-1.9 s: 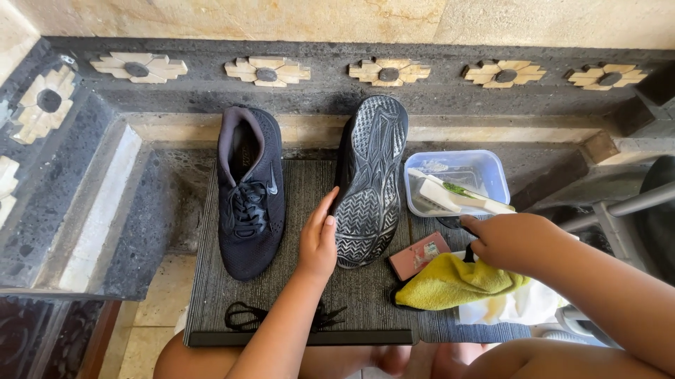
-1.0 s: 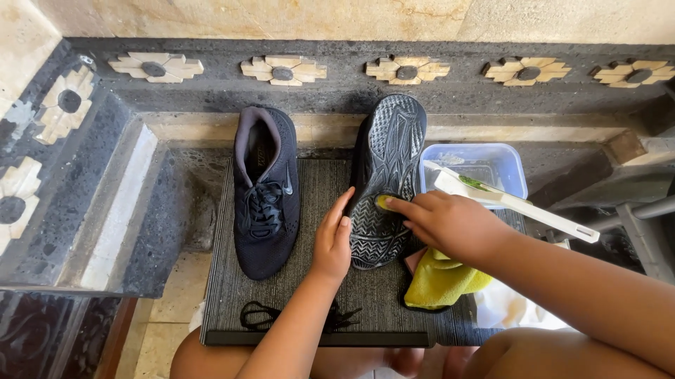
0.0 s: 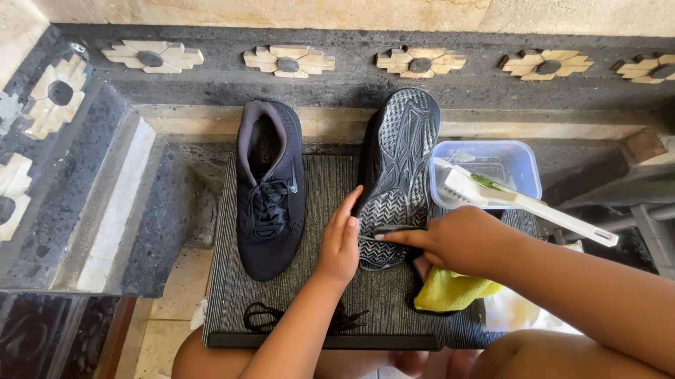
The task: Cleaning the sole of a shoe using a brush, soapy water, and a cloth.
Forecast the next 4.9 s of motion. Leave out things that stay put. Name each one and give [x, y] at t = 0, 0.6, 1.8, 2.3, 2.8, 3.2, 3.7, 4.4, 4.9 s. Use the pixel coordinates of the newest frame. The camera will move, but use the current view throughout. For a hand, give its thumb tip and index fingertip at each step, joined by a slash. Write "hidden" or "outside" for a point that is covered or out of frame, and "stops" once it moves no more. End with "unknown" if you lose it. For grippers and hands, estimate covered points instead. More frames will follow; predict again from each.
yellow cloth with dark edging: [451, 290] [445, 296] [441, 260] [448, 247] [445, 306] [449, 307] [466, 275] [471, 271] [470, 266]
left hand: [350, 214]/[359, 186] [339, 215]/[355, 183] [269, 214]/[326, 179] stops
right hand: [430, 247]/[382, 229] [407, 243]/[374, 206] [363, 251]/[351, 232] [367, 285]/[350, 256] [408, 287]/[415, 282] [414, 285]/[399, 276] [394, 291]/[372, 279] [395, 299]/[401, 280] [381, 284]/[392, 270]

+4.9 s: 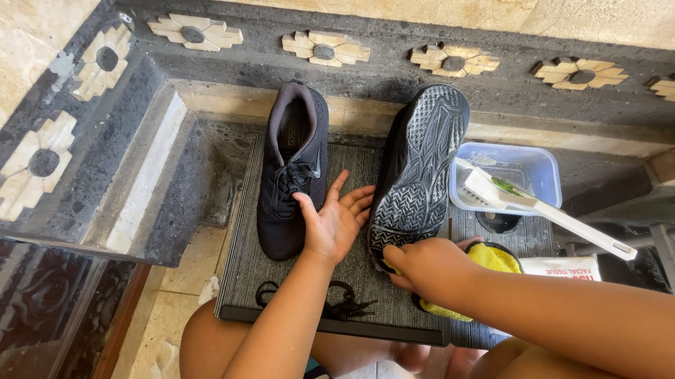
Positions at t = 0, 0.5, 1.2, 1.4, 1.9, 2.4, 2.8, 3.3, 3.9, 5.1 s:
yellow cloth with dark edging: [483, 268] [482, 270] [450, 286] [465, 259] [442, 274] [467, 255] [477, 273] [469, 281] stops
left hand: [292, 196]/[347, 168] [292, 196]/[348, 170] [290, 194]/[346, 169] [290, 194]/[347, 169] [289, 195]/[346, 171] [292, 198]/[347, 172] [300, 202]/[347, 173] [372, 236]/[374, 184] [373, 227]/[371, 184] [370, 223]/[376, 184]
right hand: [392, 278]/[404, 265] [394, 277]/[396, 265] [375, 250]/[384, 239] [376, 266]/[380, 255] [387, 216]/[395, 202] [474, 179]/[470, 180] [502, 224]/[502, 205] [483, 235]/[483, 217] [479, 243]/[482, 236] [469, 226]/[485, 239]

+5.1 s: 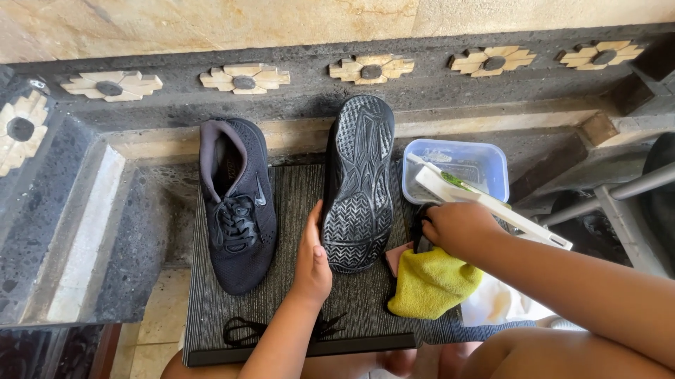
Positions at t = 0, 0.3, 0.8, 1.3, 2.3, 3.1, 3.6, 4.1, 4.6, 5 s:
yellow cloth with dark edging: [432, 280] [434, 280] [439, 282] [437, 280] [437, 279] [433, 274] [426, 271] stops
white long-handled brush: [493, 206] [494, 204] [496, 204] [495, 185] [488, 187] stops
left hand: [310, 244]/[321, 201] [311, 245]/[321, 201] [312, 244]/[321, 201] [313, 244]/[321, 201] [318, 248]/[320, 201] [318, 248]/[320, 201] [334, 235]/[322, 203] [331, 235]/[324, 203] [327, 232]/[324, 202] [323, 232]/[322, 202]
right hand: [423, 223]/[443, 231] [422, 222]/[440, 231] [434, 224]/[450, 230] [435, 223]/[451, 227] [423, 225]/[440, 231] [419, 208]/[418, 199] [409, 206]/[391, 188] [406, 201]/[392, 178] [410, 220]/[389, 184] [415, 212]/[397, 174]

